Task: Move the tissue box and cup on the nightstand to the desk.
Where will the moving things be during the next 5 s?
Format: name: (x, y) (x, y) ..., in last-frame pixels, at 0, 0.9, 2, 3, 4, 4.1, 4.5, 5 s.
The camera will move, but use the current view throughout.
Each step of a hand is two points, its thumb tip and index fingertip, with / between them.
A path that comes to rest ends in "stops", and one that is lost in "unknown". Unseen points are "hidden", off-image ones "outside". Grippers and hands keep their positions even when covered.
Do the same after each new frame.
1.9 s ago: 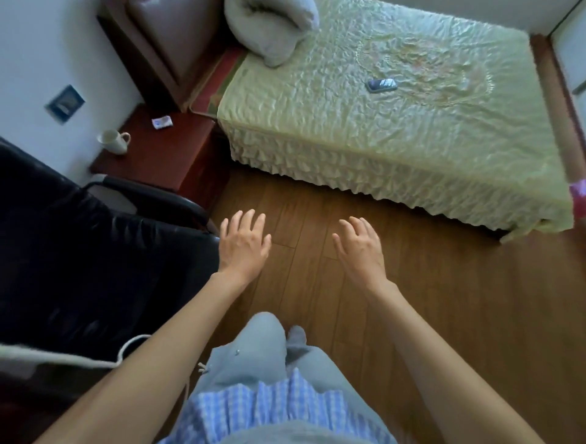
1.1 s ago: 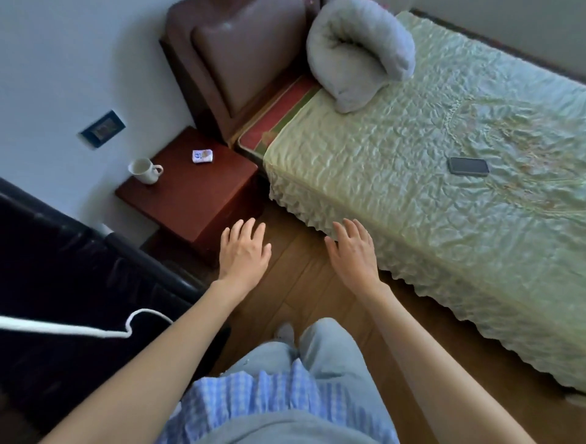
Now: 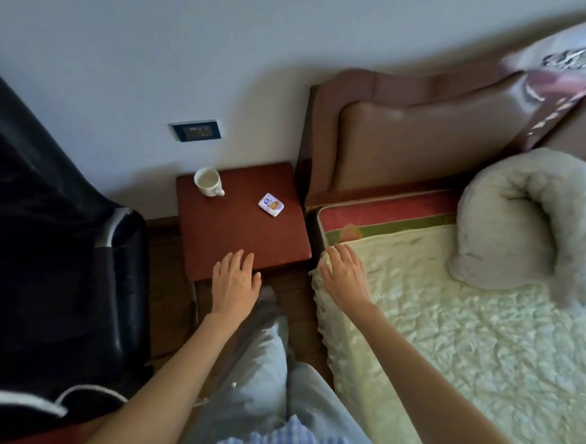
small purple tissue pack: (271, 204) (272, 204) (229, 226) (198, 239) (142, 375) outside outside outside
white ceramic mug: (209, 182) (209, 182) (209, 182) (215, 187) (202, 260) (183, 300) outside outside
left hand: (257, 273)/(249, 255) (271, 209)/(261, 195) (226, 225)/(224, 216) (194, 239)/(184, 229) (139, 385)/(114, 386) outside outside outside
right hand: (323, 260)/(330, 252) (298, 211)/(301, 203) (242, 203)/(241, 193) (220, 181)/(223, 183) (202, 253)/(201, 251) (177, 299)/(178, 294) outside outside

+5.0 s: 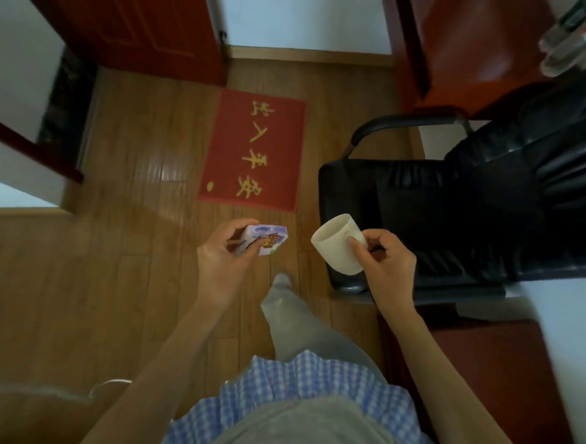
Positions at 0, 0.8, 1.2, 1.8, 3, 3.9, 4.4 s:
small purple tissue pack: (263, 239) (259, 5) outside outside outside outside outside
white ceramic mug: (340, 244) (334, 36) outside outside outside outside outside
left hand: (260, 239)/(259, 222) (259, 7)/outside outside outside outside outside outside
right hand: (354, 242)/(360, 235) (345, 24)/(347, 26) outside outside outside outside outside

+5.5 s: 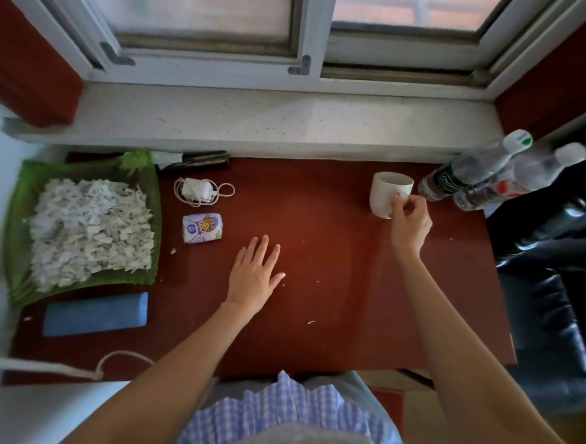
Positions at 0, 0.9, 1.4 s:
white ceramic mug: (390, 194) (397, 209) (400, 194)
right hand: (398, 196)/(400, 204) (396, 228)/(397, 238) (399, 212)/(397, 223)

